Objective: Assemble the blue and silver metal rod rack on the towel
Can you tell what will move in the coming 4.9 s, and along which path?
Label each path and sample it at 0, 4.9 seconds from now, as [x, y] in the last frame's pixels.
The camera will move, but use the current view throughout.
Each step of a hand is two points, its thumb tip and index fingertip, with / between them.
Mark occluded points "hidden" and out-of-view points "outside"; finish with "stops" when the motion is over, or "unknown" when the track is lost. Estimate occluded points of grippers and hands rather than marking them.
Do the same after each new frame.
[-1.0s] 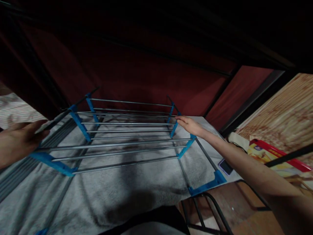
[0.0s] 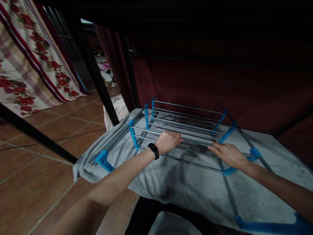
right hand: [209, 148]/[213, 151] [212, 166]/[210, 166]

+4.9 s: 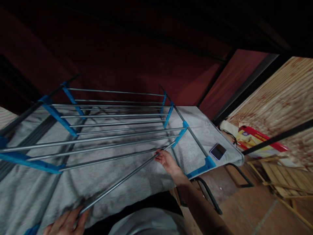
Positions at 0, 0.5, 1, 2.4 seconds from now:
blue and silver rod rack: [120, 129] [120, 129] [120, 129] [112, 133]
silver metal rod: [128, 176] [125, 164] [119, 159] [118, 161]
right hand: [159, 152]/[159, 152] [156, 155]/[152, 156] [136, 158]/[130, 152] [87, 168]/[78, 163]

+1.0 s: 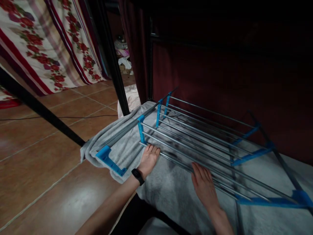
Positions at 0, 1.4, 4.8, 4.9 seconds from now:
blue and silver rod rack: [195, 145] [190, 140] hidden [184, 141]
left hand: [157, 153]/[160, 153] [137, 128]/[144, 134] unknown
right hand: [194, 175]/[191, 164] [162, 154]/[158, 147] [142, 141]/[143, 140] [142, 141]/[143, 140]

